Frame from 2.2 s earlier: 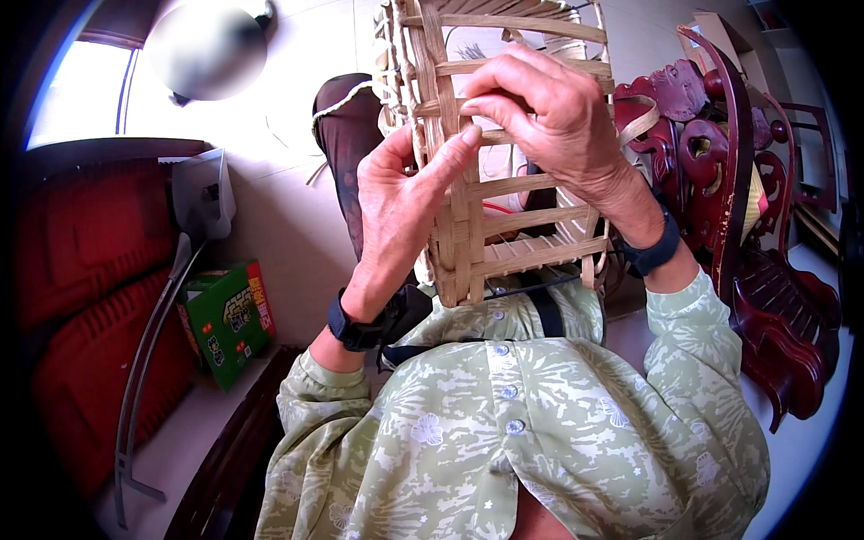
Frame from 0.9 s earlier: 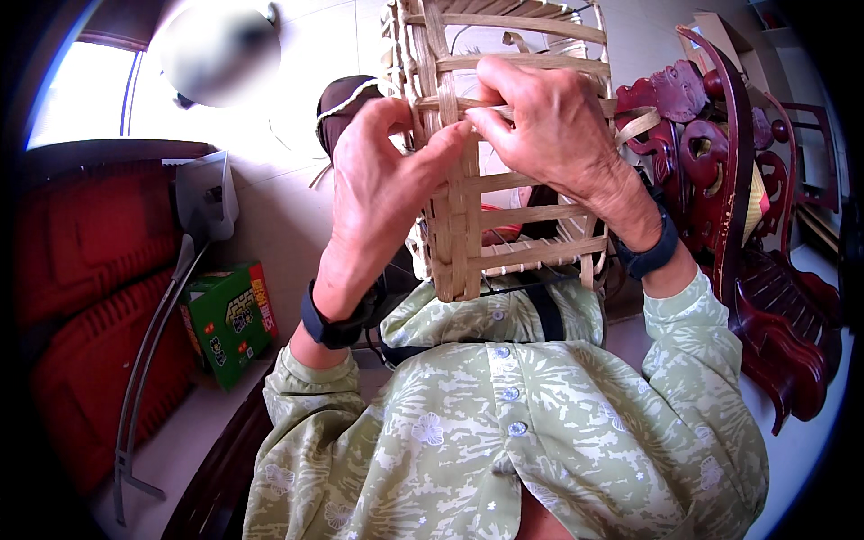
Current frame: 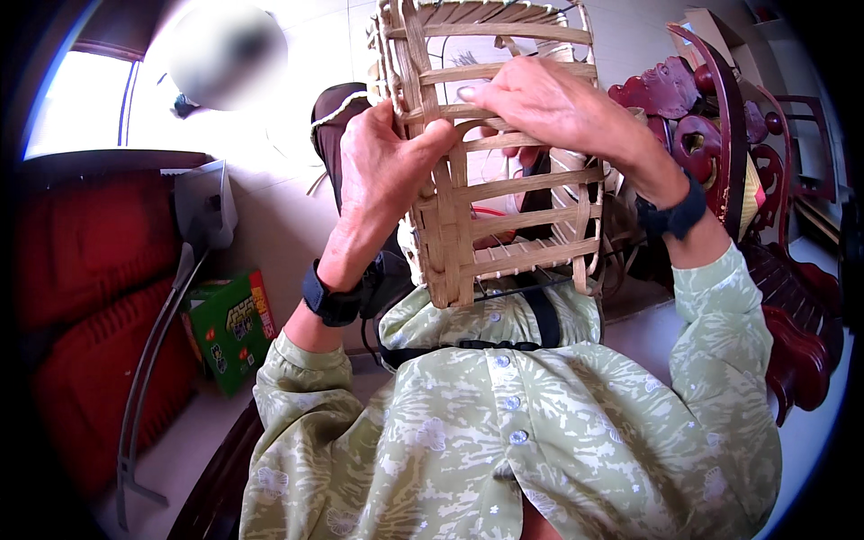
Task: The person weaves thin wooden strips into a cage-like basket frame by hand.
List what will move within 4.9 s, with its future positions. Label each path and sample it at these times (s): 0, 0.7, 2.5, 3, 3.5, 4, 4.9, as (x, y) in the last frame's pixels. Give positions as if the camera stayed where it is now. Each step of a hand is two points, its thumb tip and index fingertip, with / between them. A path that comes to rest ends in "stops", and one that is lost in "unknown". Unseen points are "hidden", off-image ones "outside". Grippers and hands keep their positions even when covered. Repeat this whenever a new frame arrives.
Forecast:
woven cage-like basket frame: (491, 151) (491, 149) (492, 171) (508, 181) (514, 177) (501, 172) (503, 156)
long thin weaving strip: (478, 124) (497, 118) hidden hidden (661, 105) (511, 135) (471, 119)
left hand: (444, 126)/(432, 124) (465, 124)/(443, 119) (463, 145)/(464, 135) (474, 169)/(474, 152) (484, 173)/(485, 162) (483, 175)/(484, 155) (454, 175)/(436, 168)
right hand: (480, 100)/(504, 122) (472, 118)/(477, 136) unknown

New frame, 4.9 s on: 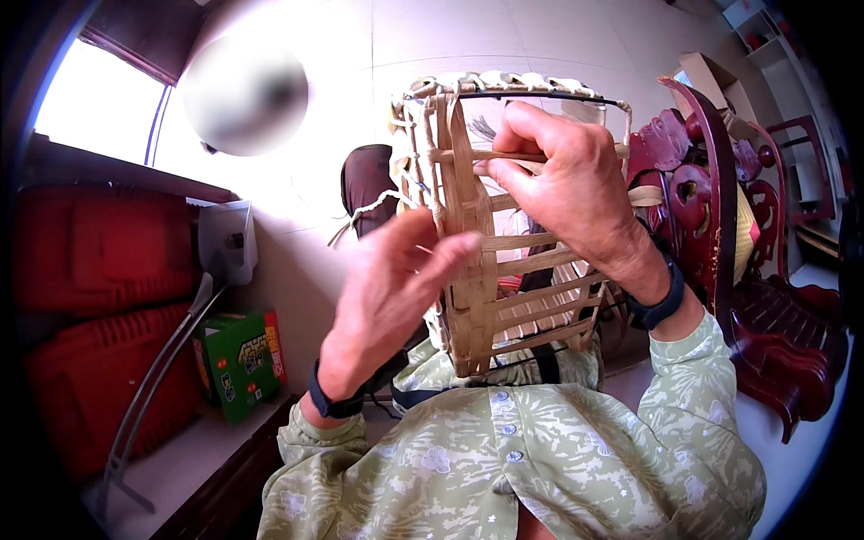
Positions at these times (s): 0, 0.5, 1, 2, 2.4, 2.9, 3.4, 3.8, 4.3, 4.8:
woven cage-like basket frame: (508, 219) (513, 222) (512, 225) (509, 232) (521, 245) (528, 240) (526, 229) (532, 222) (530, 213) (523, 219)
long thin weaving strip: (483, 189) (491, 188) (494, 212) (477, 154) (568, 190) (672, 233) (702, 248) (550, 261) (575, 229) hidden
left hand: (469, 234)/(454, 228) (479, 189)/(470, 171) (473, 181)/(456, 173) (471, 182)/(495, 172) (509, 171)/(502, 160) (492, 155)/(489, 150) (494, 153)/(492, 141) (481, 183)/(481, 163) (482, 159)/(479, 153) (472, 182)/(469, 173)
right hand: (497, 158)/(514, 149) (502, 163)/(515, 157) (493, 167)/(504, 167) (481, 142)/(557, 167) outside/(493, 83) unknown

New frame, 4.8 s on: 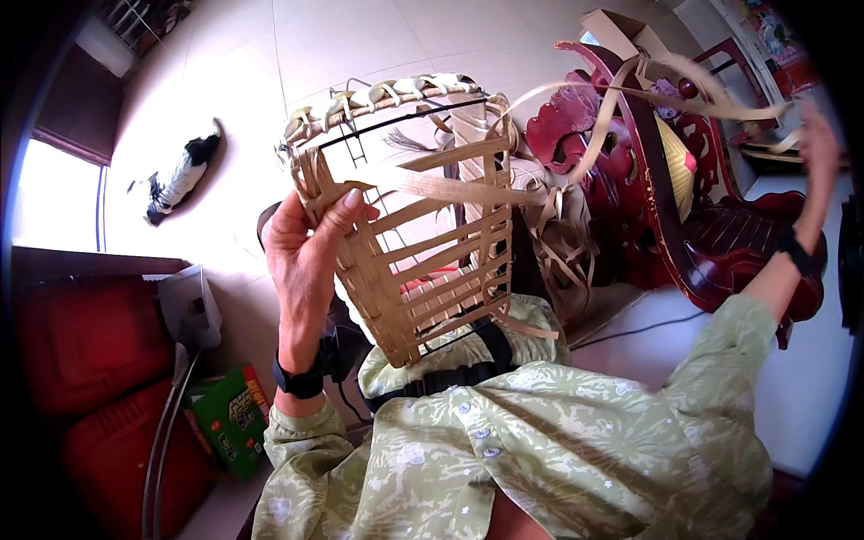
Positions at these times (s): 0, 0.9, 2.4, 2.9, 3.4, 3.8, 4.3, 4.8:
long thin weaving strip: hidden hidden (345, 143) (360, 126) (352, 150) (346, 151) (347, 149) (340, 158)
left hand: (354, 198)/(352, 191) (352, 214)/(346, 194) (377, 218)/(371, 212) (342, 131)/(348, 117) (360, 186)/(334, 155) (348, 185)/(329, 161) (356, 188)/(327, 162) (349, 184)/(317, 157)

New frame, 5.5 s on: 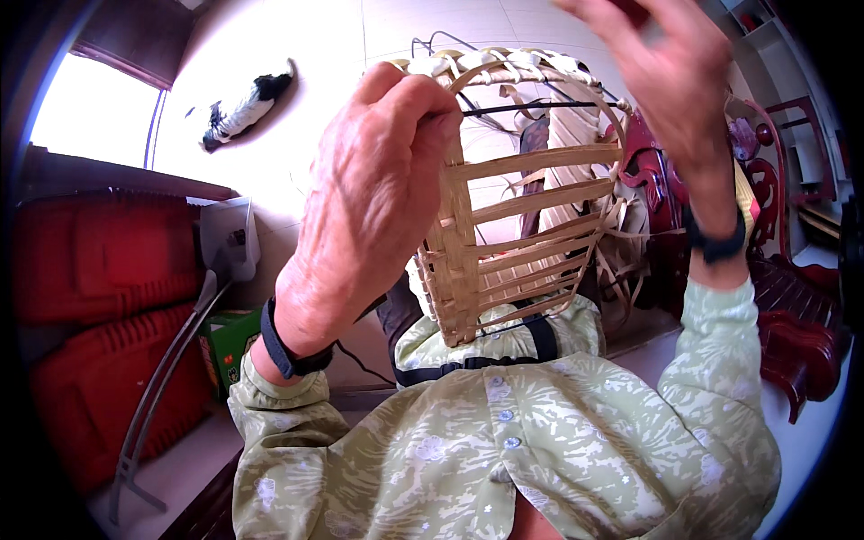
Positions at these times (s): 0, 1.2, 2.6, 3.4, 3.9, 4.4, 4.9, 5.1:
long thin weaving strip: (540, 67) (581, 96) (456, 209) (569, 268) (601, 208) (620, 164) (536, 94) (572, 95)
left hand: (447, 119)/(443, 110) (474, 100)/(498, 96) (432, 158)/(456, 109) (429, 103)/(441, 100) (420, 60)/(425, 58) (443, 72)/(449, 78) (433, 78)/(438, 90) (429, 74)/(435, 93)
right hand: (551, 34)/(548, 14) (503, 135)/(492, 130) (425, 284)/(479, 287) (654, 513)/(616, 464) unknown

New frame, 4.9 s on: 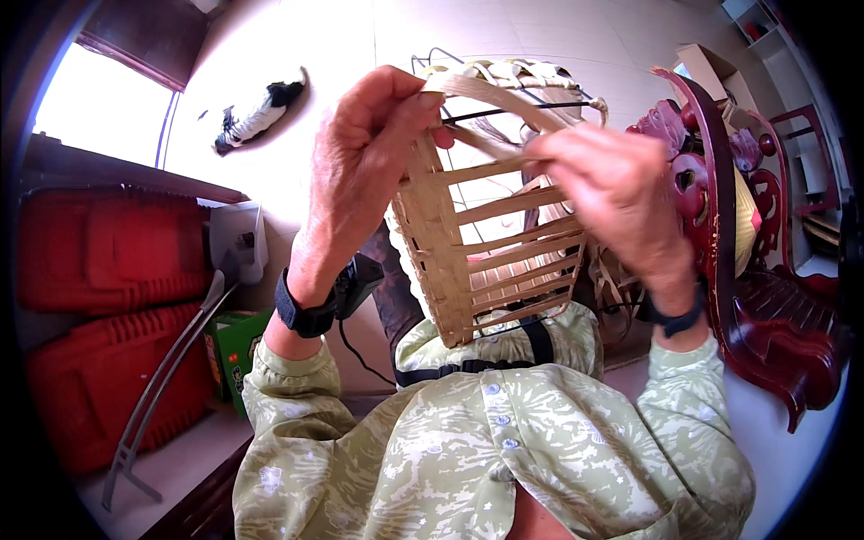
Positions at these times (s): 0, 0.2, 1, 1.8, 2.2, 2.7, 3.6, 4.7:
woven cage-like basket frame: (491, 197) (492, 199) (481, 199) (479, 195) (475, 195) (481, 200) (478, 206) (473, 198)
long thin weaving strip: (527, 111) (563, 110) (464, 90) (484, 112) (462, 109) (469, 114) (446, 137) (638, 219)
left hand: (432, 98)/(437, 108) (428, 93)/(434, 110) (431, 102)/(416, 108) (404, 123)/(397, 124) (407, 118)/(405, 115) (411, 111)/(407, 114) (406, 105)/(415, 105) (411, 92)/(405, 87)
right hand: (551, 162)/(540, 144) (700, 65)/(695, 61) (467, 139)/(464, 123) (448, 162)/(442, 141) (442, 166)/(428, 146) (446, 154)/(437, 146) (452, 152)/(458, 135) unknown

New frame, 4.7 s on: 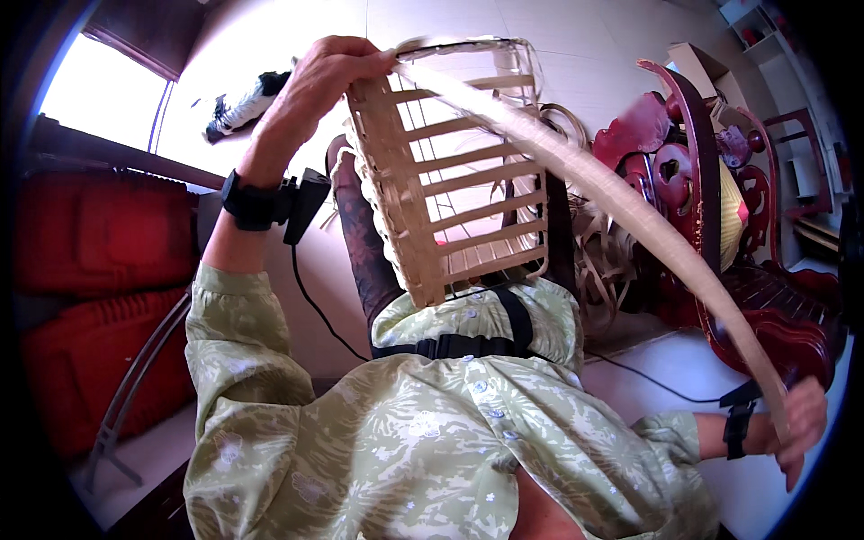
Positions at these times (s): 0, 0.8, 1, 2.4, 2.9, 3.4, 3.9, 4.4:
long thin weaving strip: (621, 200) (510, 125) (475, 104) (452, 106) (442, 108) (438, 134) (439, 140) (491, 146)
left hand: (398, 64)/(393, 63) (406, 70)/(398, 76) (399, 78)/(393, 87) (418, 171)/(423, 168) (455, 158)/(453, 149) (450, 173)/(443, 150) (448, 167)/(443, 150) (441, 175)/(444, 162)
right hand: (782, 471)/(785, 435) (645, 150)/(637, 135) (514, 117)/(521, 105) (473, 131)/(482, 127) (460, 120)/(460, 114) (443, 144)/(456, 146) (451, 140)/(457, 138) (482, 171)/(474, 153)

